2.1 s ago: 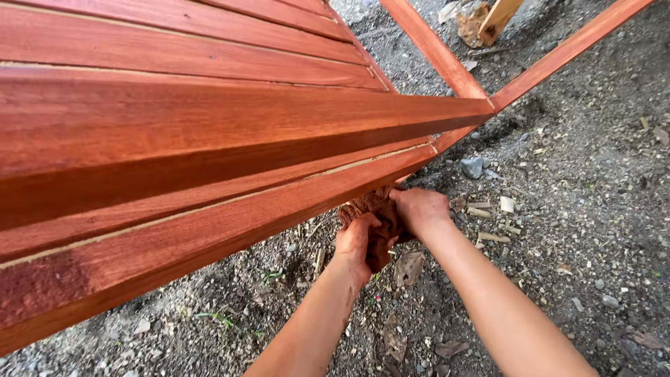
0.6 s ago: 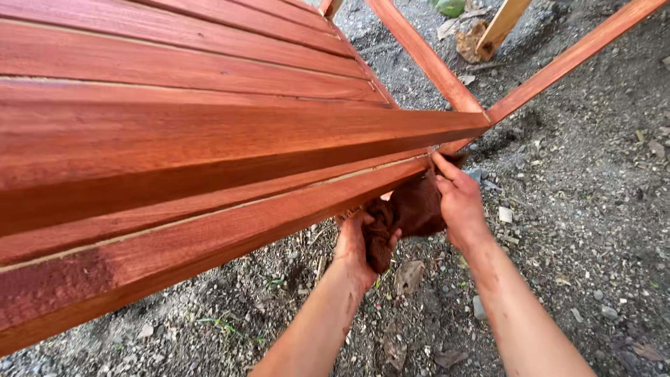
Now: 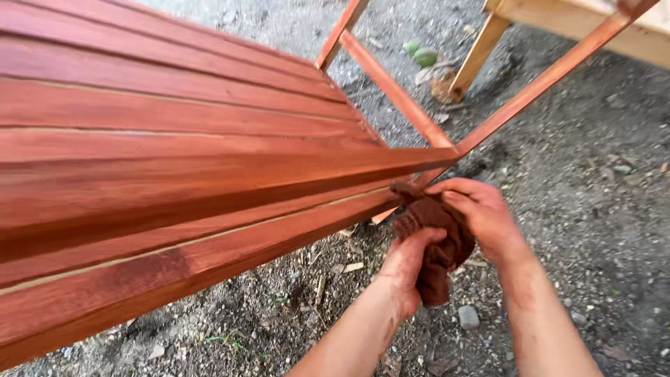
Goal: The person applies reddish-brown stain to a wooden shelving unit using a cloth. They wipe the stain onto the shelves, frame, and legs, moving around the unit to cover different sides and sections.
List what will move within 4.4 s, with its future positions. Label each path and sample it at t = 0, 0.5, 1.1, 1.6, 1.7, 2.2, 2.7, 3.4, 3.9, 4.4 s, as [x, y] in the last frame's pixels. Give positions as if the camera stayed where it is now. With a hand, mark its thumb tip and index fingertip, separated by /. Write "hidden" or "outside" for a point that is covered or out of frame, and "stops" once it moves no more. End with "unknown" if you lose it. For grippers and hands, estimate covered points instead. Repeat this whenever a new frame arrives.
brown staining cloth: [437, 239] [651, 82] [611, 175] [508, 196] [523, 178] [516, 231] outside hidden hidden hidden
left hand: [439, 233]/[438, 226] [597, 6]/[655, 32] [615, 95]/[602, 85] [541, 187]/[521, 184] [535, 169]/[520, 158] [501, 221]/[474, 152] unknown
right hand: [440, 193]/[427, 187] [615, 86]/outside [651, 177]/[631, 130] [509, 206]/[493, 195] [505, 194]/[487, 176] [528, 196]/[518, 187] outside unknown

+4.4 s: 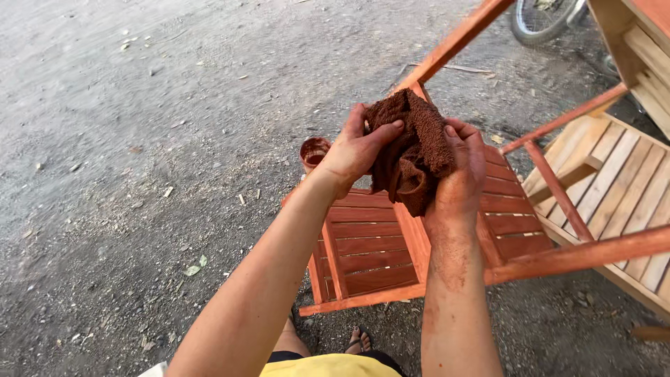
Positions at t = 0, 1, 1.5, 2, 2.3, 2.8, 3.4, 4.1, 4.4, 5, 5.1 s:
brown staining cloth: [410, 149] [353, 156] [366, 192] [339, 180] [330, 173] [302, 144] [212, 192] [119, 211] [104, 228] [68, 200] [81, 220]
red-stained wooden shelving unit: [471, 209] [471, 209] [471, 209] [452, 245] [454, 256] [336, 223] [226, 241] [195, 264] stops
left hand: [398, 123]/[387, 116] [357, 122]/[366, 118] [369, 170]/[378, 163] [346, 160]/[354, 158] [341, 158]/[351, 154] [312, 119]/[332, 114] [214, 179]/[254, 160] [116, 193]/[147, 177] [106, 221]/[119, 200] [68, 198]/[69, 178] [80, 225]/[82, 203]
right hand: [453, 131]/[446, 124] [350, 164]/[356, 161] [368, 212]/[381, 206] [406, 184]/[464, 179] [409, 195]/[464, 194] [377, 119]/[433, 218] [232, 114]/[240, 95] [151, 220]/[174, 218] [145, 279]/[192, 273] [18, 246]/[126, 229] [4, 268]/[114, 233]

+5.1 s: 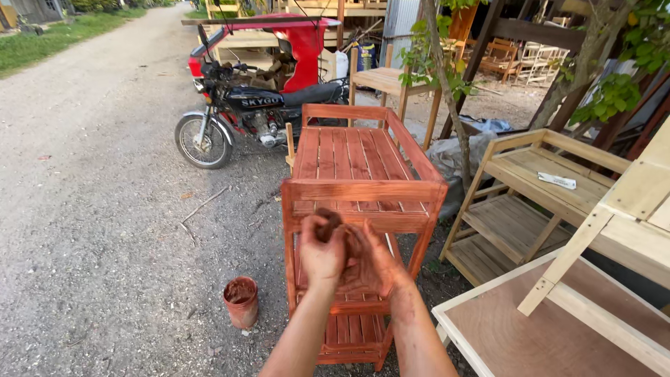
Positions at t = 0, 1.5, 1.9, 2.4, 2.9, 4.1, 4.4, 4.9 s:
brown staining cloth: [335, 236] [290, 199] [410, 199] [381, 202] [363, 210] [421, 205] [304, 200] [476, 212]
left hand: [341, 227]/[327, 226] [266, 176]/[278, 172] [310, 175]/[304, 175] [299, 175]/[309, 174] [299, 183]/[299, 181] [309, 186]/[305, 187] [283, 176]/[297, 181] [304, 181]/[303, 183]
right hand: [371, 221]/[344, 226] [283, 201]/[286, 185] [403, 201]/[404, 183] [361, 212]/[373, 197] [356, 229]/[355, 214] [404, 205]/[419, 197] [290, 222]/[290, 203] [462, 223]/[474, 211]

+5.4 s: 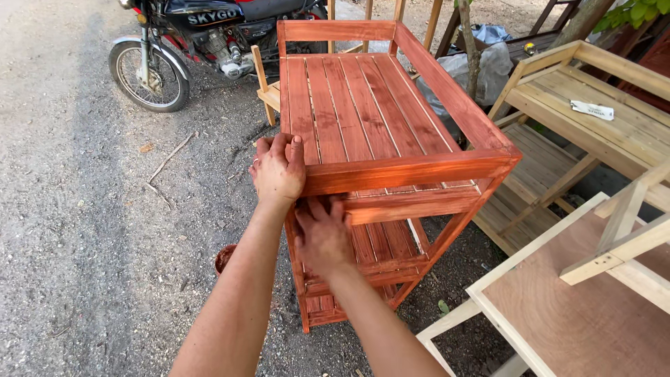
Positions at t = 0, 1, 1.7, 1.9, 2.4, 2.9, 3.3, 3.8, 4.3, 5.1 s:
brown staining cloth: [317, 209] [323, 220] [337, 234] [337, 232] [455, 222] [396, 223] [336, 224] [327, 215] [324, 224] [326, 225]
left hand: [298, 140]/[293, 142] [304, 145]/[301, 147] [302, 149]/[303, 152] [298, 149]/[301, 151] [300, 150]/[305, 153] [304, 154]/[312, 151] [309, 154]/[317, 150] stops
right hand: [308, 235]/[301, 210] [312, 251]/[311, 230] [331, 231]/[348, 222] [333, 234]/[350, 225] [472, 209]/[483, 210] [231, 283]/[245, 258] [337, 213]/[348, 201] [306, 238]/[310, 208] [315, 229]/[330, 201] [308, 243]/[333, 208]

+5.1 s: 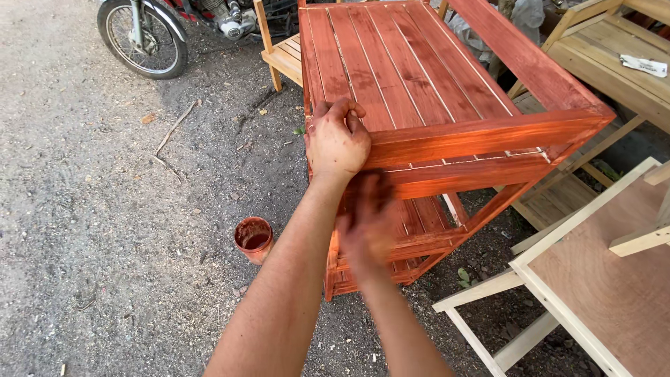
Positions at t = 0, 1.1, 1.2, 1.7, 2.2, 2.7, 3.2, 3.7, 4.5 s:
brown staining cloth: [364, 199] [246, 239] [265, 252] [345, 247] [448, 241] [327, 265] [441, 241] [341, 269] [328, 254]
left hand: [351, 116]/[359, 112] [349, 124]/[359, 112] [351, 121]/[360, 110] [295, 190]/[289, 179] [353, 291]/[352, 285] [329, 295]/[325, 288] [350, 303]/[342, 293] [319, 318]/[309, 301] [315, 310]/[304, 294]
right hand: [344, 218]/[373, 180] [259, 257]/[267, 236] [295, 253]/[295, 243] [335, 263]/[341, 234] [440, 261]/[438, 233] [327, 280]/[328, 255] [433, 246]/[443, 227] [341, 283]/[346, 257] [330, 256]/[331, 243]

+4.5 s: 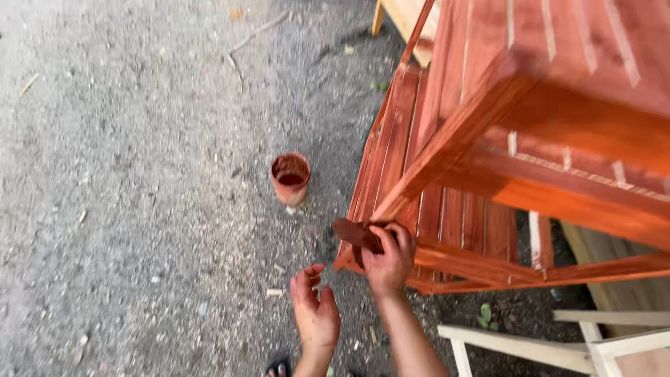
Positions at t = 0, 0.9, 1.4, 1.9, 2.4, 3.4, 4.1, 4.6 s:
brown staining cloth: [364, 237] [357, 246] [354, 264] [401, 216] [533, 77] outside outside outside
left hand: [325, 290]/[320, 268] [288, 279]/[292, 257] [295, 295]/[300, 279] [347, 246]/[355, 233] [349, 193]/[358, 174] [603, 203]/[639, 187] [555, 193]/[584, 175] outside
right hand: [366, 239]/[374, 227] [345, 252]/[354, 241] [367, 261]/[378, 265] [419, 218]/[437, 227] [516, 96]/[580, 90] outside outside outside

